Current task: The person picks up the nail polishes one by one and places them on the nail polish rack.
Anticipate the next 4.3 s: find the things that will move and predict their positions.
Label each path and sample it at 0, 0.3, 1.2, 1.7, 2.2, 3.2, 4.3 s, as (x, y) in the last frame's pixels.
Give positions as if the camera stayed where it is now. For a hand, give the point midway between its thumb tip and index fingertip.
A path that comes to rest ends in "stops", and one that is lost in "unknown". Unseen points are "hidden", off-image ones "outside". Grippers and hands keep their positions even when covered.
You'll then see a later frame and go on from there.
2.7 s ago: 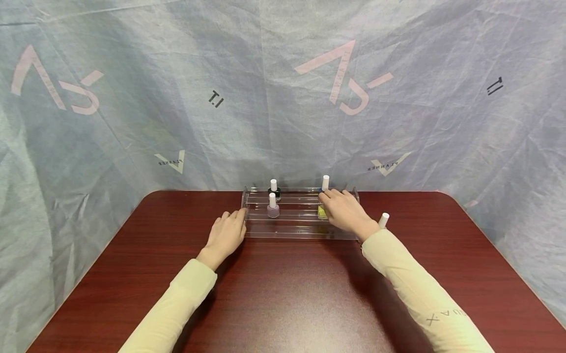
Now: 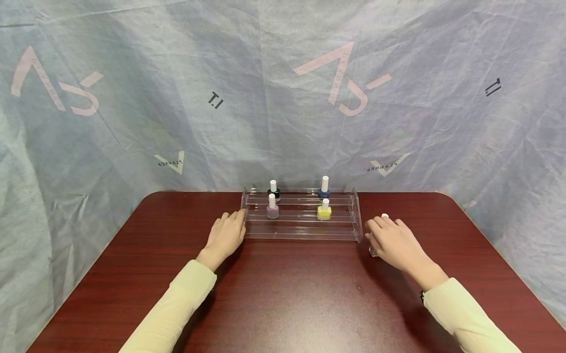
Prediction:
clear square nail polish bottle with white cap: (375, 251) (375, 251) (375, 251) (377, 248) (377, 247) (370, 245) (339, 247)
right hand: (371, 234) (376, 238) (384, 243) (382, 240) (383, 239) (377, 241) (347, 242)

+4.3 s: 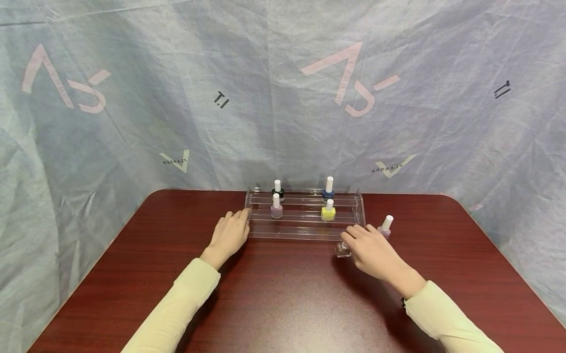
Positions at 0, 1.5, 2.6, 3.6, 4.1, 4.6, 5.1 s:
clear square nail polish bottle with white cap: (344, 248) (300, 243) (283, 229) (276, 223) stops
right hand: (351, 243) (303, 237) (285, 224) (277, 217) stops

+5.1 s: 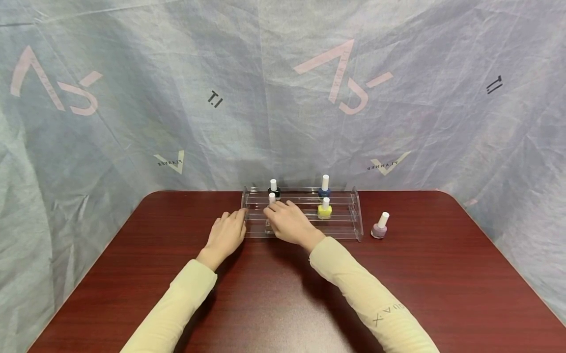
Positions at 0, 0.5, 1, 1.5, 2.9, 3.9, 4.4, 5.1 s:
right hand: (269, 217) (269, 217) (269, 216) (271, 213) (306, 221) (342, 223) (358, 218) (371, 212)

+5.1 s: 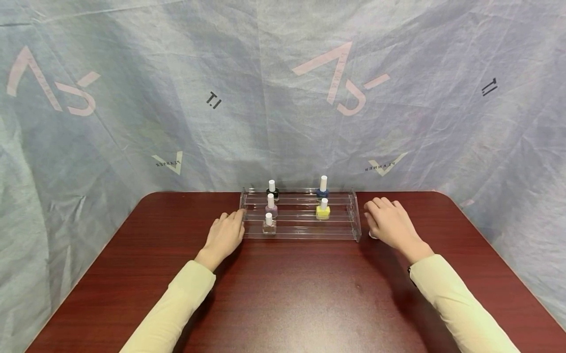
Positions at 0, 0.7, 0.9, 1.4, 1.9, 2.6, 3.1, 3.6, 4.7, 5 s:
mauve round nail polish bottle with white cap: (374, 232) (374, 232) (374, 232) (377, 227) (377, 228) (377, 225) (375, 222) (371, 218) (345, 220) (337, 221)
right hand: (369, 212) (377, 218) (378, 219) (378, 220) (380, 222) (381, 220) (379, 216) (374, 212) (347, 215) (339, 216)

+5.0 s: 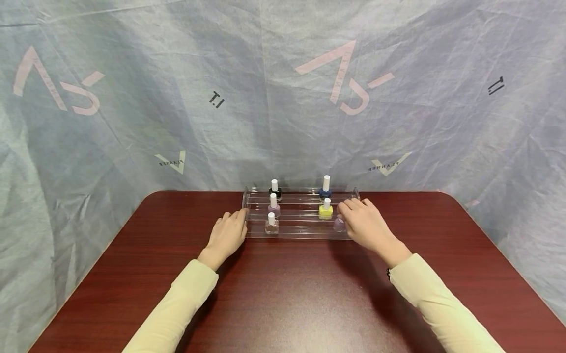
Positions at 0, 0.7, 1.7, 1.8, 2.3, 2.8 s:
mauve round nail polish bottle with white cap: (341, 222) (330, 222) stops
right hand: (342, 216) (332, 216) (328, 218) stops

